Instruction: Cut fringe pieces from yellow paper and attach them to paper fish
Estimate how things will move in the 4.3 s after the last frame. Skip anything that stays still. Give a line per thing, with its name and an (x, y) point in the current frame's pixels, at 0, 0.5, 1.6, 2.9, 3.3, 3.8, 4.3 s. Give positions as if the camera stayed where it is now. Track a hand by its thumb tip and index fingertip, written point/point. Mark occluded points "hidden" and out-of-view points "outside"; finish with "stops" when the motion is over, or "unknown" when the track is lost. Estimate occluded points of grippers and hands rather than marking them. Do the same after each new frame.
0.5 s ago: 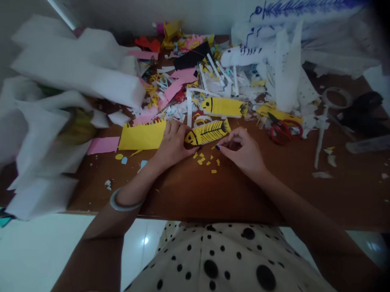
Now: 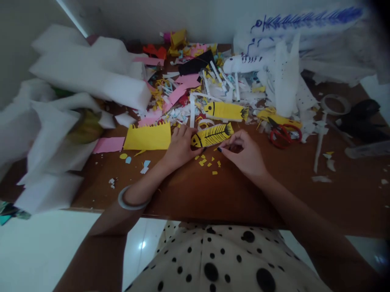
yellow paper fish with black fishbone pattern: (212, 135) (217, 145) stops
left hand: (201, 148)/(197, 133) (206, 157)/(206, 141) (209, 159)/(209, 142) (210, 159)/(210, 142) (211, 159)/(209, 141) (208, 158)/(207, 140) (208, 158)/(208, 141)
right hand: (222, 148)/(233, 145) (232, 141)/(241, 137) (231, 143)/(237, 138) (229, 143)/(230, 141) (230, 145)/(228, 143) (234, 145)/(235, 143) (232, 144)/(231, 144)

